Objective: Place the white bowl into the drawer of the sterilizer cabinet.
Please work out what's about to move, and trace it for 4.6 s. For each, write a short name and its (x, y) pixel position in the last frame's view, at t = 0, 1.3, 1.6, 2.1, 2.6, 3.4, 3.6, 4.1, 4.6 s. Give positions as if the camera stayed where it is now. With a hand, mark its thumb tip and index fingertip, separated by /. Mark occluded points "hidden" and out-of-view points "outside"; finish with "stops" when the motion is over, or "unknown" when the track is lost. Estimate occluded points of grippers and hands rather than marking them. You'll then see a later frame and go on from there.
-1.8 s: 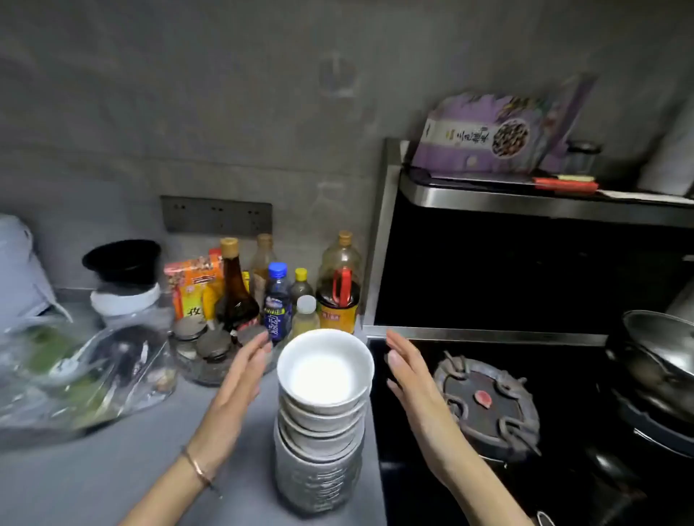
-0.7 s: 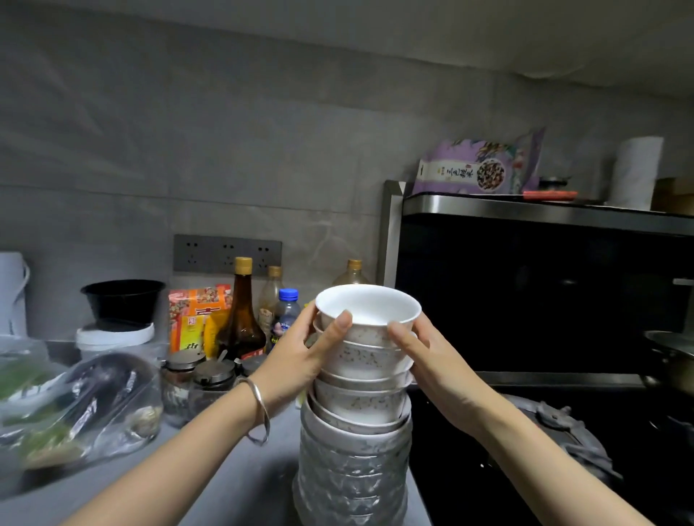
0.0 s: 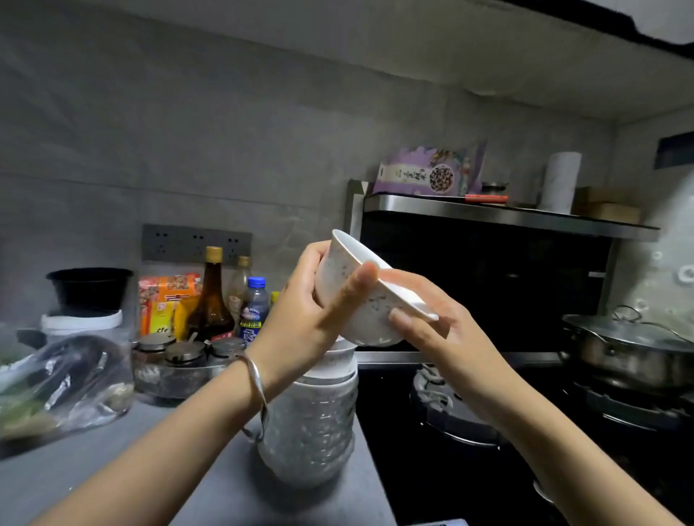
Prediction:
white ceramic bowl: (371, 293) outside outside outside outside outside stops
white ceramic bowl: (338, 348) (338, 348) (338, 348) (338, 348) (338, 348) (338, 348) (338, 348) (338, 348) (319, 317)
left hand: (373, 276)/(364, 251) outside outside outside outside outside outside/(471, 451) (306, 364)/(294, 321) (307, 329)/(290, 299)
right hand: (389, 314)/(374, 266) outside outside outside outside outside (547, 500)/(523, 431) (363, 361)/(374, 312) (330, 329)/(340, 297)

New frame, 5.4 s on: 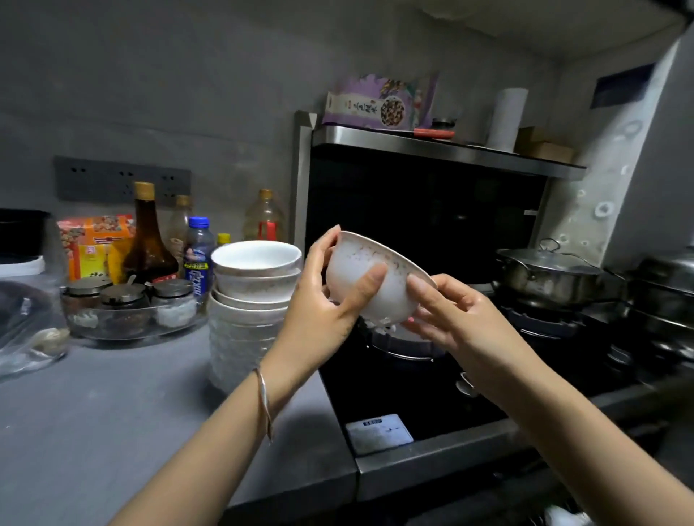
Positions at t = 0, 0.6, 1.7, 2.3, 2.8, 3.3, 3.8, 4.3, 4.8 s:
white ceramic bowl: (375, 279) (492, 508) outside outside outside outside outside stops
left hand: (383, 273)/(348, 224) (493, 488)/(469, 443) outside outside outside outside outside (496, 485)/(492, 443) (273, 325)/(270, 275)
right hand: (419, 286)/(406, 293) outside/(500, 519) outside outside outside outside outside (511, 430)/(495, 402) (339, 321)/(341, 274)

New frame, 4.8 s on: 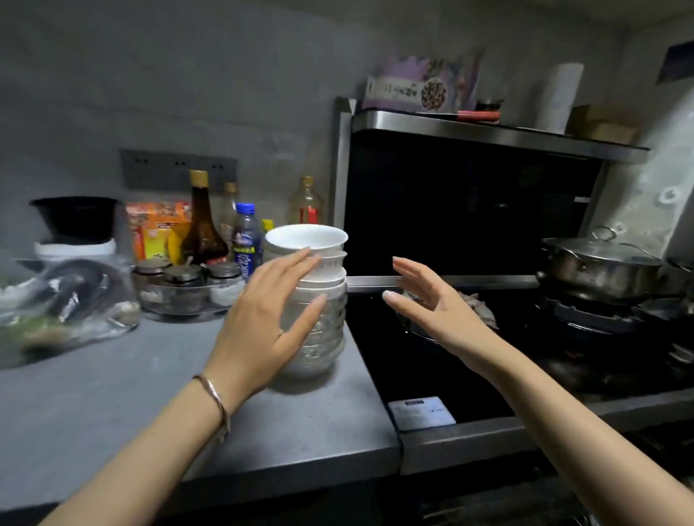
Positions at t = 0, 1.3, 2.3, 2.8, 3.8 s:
white ceramic bowl: (307, 240) (342, 227) outside outside outside
left hand: (327, 298)/(322, 253) (342, 215)/(322, 178) (562, 504)/(564, 505) outside outside
right hand: (387, 297)/(387, 255) (380, 236)/(369, 243) outside/(573, 523) outside outside

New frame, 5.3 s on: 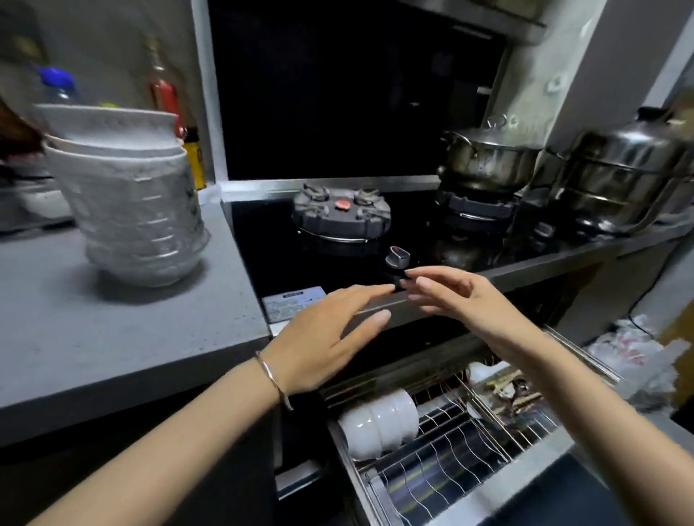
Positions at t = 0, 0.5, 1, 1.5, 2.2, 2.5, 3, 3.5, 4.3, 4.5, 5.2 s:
white ceramic bowl: (110, 126) (110, 126) (110, 126) (120, 113) (325, 191) (410, 298) (445, 389) (439, 386) (422, 403) (419, 400) (412, 406)
left hand: (388, 314)/(397, 284) (123, 180)/(157, 150) (48, 105)/(35, 84) (61, 79)/(62, 73) (308, 147)/(307, 149) (414, 261)/(397, 267) (440, 380)/(422, 360) (411, 432)/(403, 390) (405, 443)/(398, 395) (404, 442)/(398, 395) (407, 437)/(404, 395)
right hand: (418, 284)/(403, 275) (216, 173)/(225, 140) (138, 129)/(163, 105) (114, 106)/(133, 72) (327, 188)/(319, 191) (426, 299)/(410, 302) (458, 380)/(446, 380) (441, 370)/(435, 372) (419, 384)/(416, 386) (418, 378)/(413, 380) (416, 398)/(412, 400)

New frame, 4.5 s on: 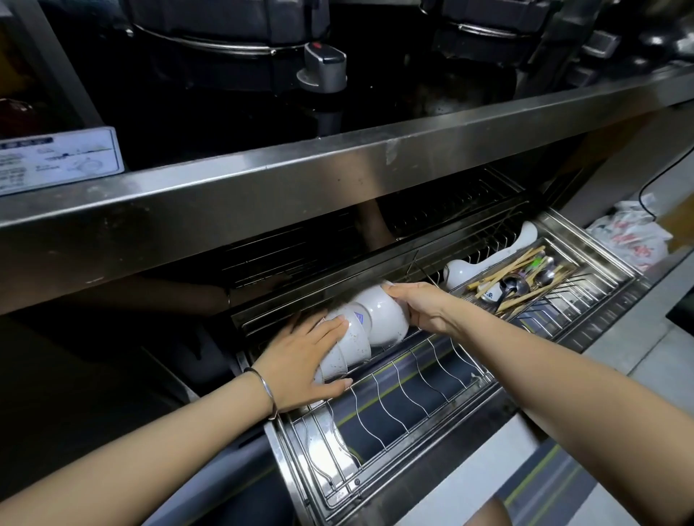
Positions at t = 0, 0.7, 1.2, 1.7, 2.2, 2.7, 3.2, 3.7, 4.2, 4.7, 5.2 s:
white ceramic bowl: hidden hidden hidden hidden hidden hidden hidden hidden (430, 245) (447, 320) (440, 300)
left hand: (352, 378)/(349, 314) (359, 368)/(358, 313) (380, 345)/(375, 278) unknown
right hand: (380, 288)/(373, 291) (376, 313)/(372, 314) (428, 283)/(416, 275) unknown

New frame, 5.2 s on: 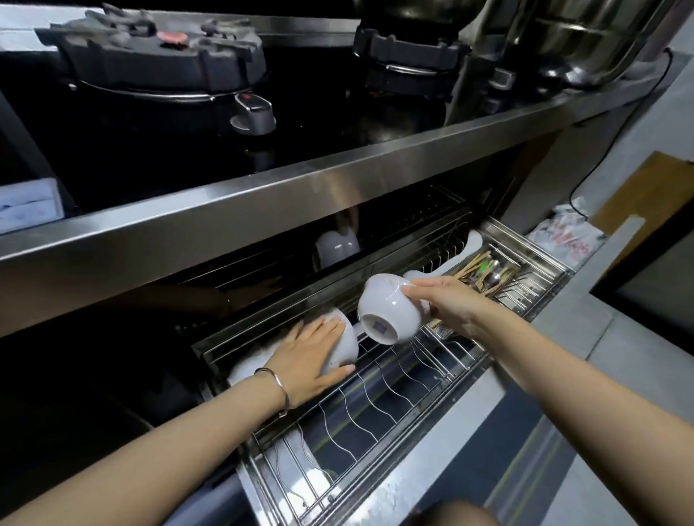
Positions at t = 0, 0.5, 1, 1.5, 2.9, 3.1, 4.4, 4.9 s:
white ceramic bowl: (391, 309) (375, 310) (357, 328) (354, 326) hidden hidden hidden hidden
left hand: (353, 364)/(344, 316) (342, 370)/(336, 316) (335, 374)/(333, 321) (341, 366)/(342, 318) unknown
right hand: (401, 289)/(393, 290) (380, 289)/(380, 292) (358, 307)/(353, 311) (355, 314)/(356, 312) unknown

